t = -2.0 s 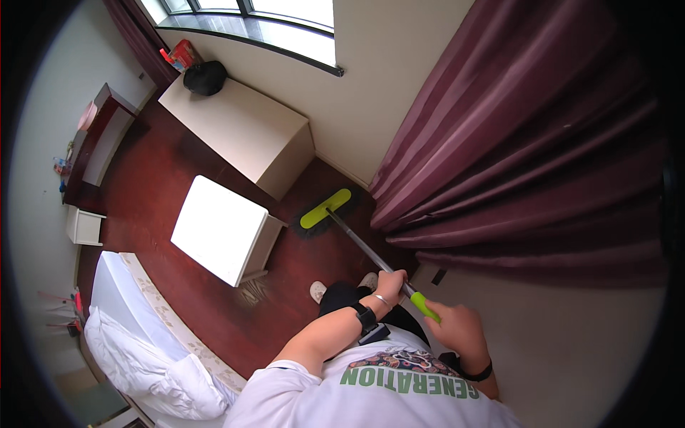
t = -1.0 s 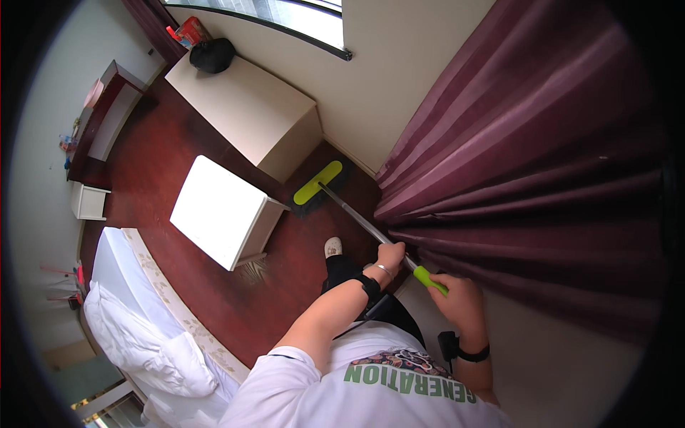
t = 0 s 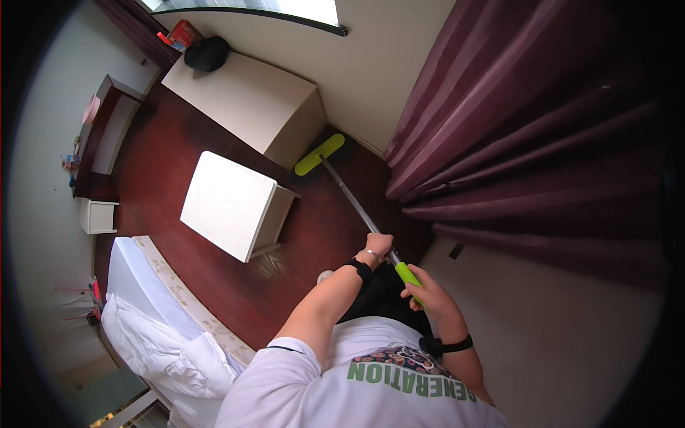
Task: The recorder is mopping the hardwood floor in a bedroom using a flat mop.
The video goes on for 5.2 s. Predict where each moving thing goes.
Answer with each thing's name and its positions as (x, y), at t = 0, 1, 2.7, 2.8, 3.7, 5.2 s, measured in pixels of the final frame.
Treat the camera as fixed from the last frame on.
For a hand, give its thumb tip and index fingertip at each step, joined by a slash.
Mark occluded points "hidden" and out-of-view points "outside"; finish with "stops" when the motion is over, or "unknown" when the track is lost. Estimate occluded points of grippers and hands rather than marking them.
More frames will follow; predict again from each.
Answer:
green flat mop with metal handle: (359, 209) (330, 271) (325, 344) (334, 356) (347, 299) (376, 305)
left hand: (392, 237)/(391, 242) (346, 318)/(340, 311) (331, 374)/(325, 368) (335, 391)/(329, 384) (343, 321)/(340, 323) (343, 333)/(343, 330)
right hand: (411, 285)/(412, 268) (328, 372)/(341, 357) (311, 427)/(325, 417) outside (309, 375)/(329, 360) (312, 379)/(330, 375)

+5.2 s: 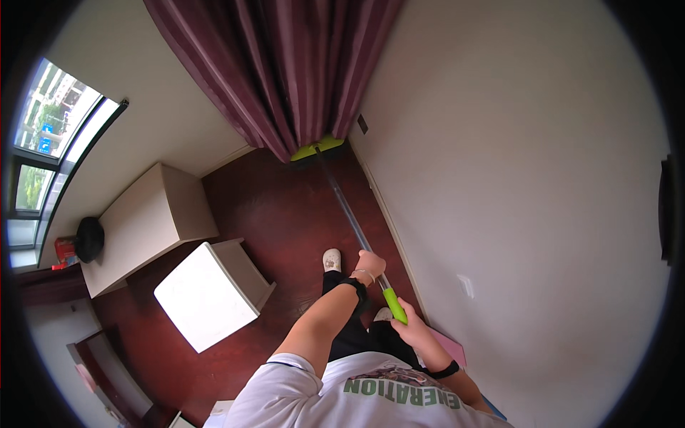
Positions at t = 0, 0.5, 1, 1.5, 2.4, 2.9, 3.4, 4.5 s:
green flat mop with metal handle: (351, 218) (404, 290) (427, 346) (356, 397) (302, 390) (303, 382) (319, 393) (308, 412)
left hand: (370, 268)/(368, 266) (424, 305)/(417, 306) (446, 342)/(446, 343) (380, 370)/(381, 371) (342, 361)/(351, 362) (329, 348)/(331, 346) (345, 358)/(348, 358) (329, 384)/(330, 384)
right hand: (393, 320)/(400, 299) (459, 368)/(464, 350) (483, 387)/(483, 376) (426, 401)/(422, 396) (383, 401)/(376, 397) (377, 381)/(366, 374) (393, 387)/(380, 384) (362, 402)/(341, 403)

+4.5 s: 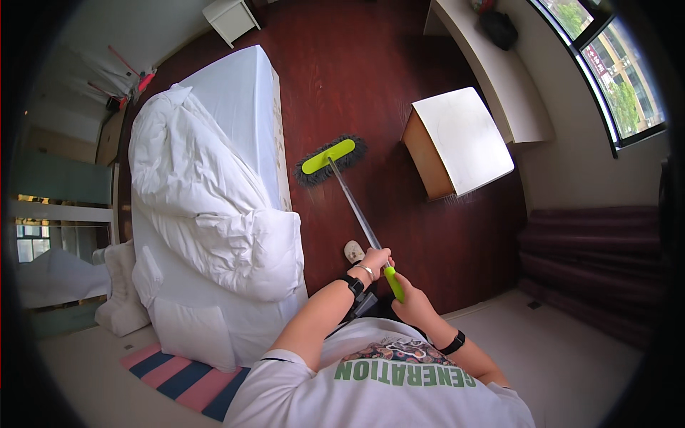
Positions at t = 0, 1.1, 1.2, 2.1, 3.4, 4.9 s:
green flat mop with metal handle: (359, 215) (345, 142) (343, 126) (377, 91) (351, 36) (323, 1)
left hand: (389, 254)/(389, 255) (375, 191)/(376, 193) (371, 170)/(372, 171) (419, 137)/(418, 137) (385, 62)/(382, 66) (345, 15)/(348, 15)
right hand: (397, 299)/(399, 274) (373, 223)/(382, 197) (369, 196)/(377, 173) (430, 141)/(431, 132) (378, 47)/(385, 47) outside

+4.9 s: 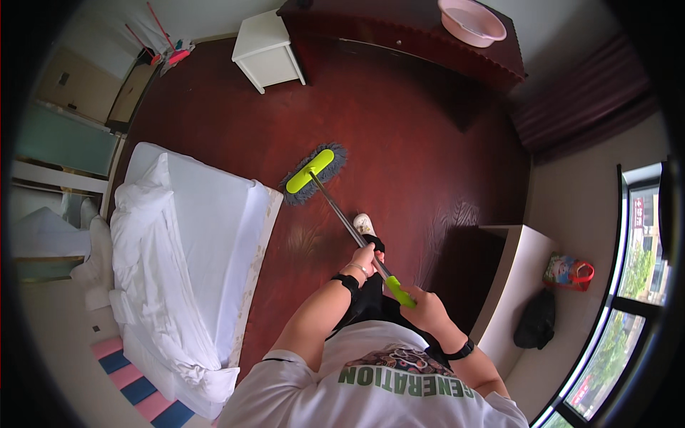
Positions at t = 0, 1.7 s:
green flat mop with metal handle: (347, 224) (329, 67)
left hand: (372, 244)/(375, 248) (328, 65)/(327, 63)
right hand: (405, 308)/(405, 289) (379, 24)/(379, 13)

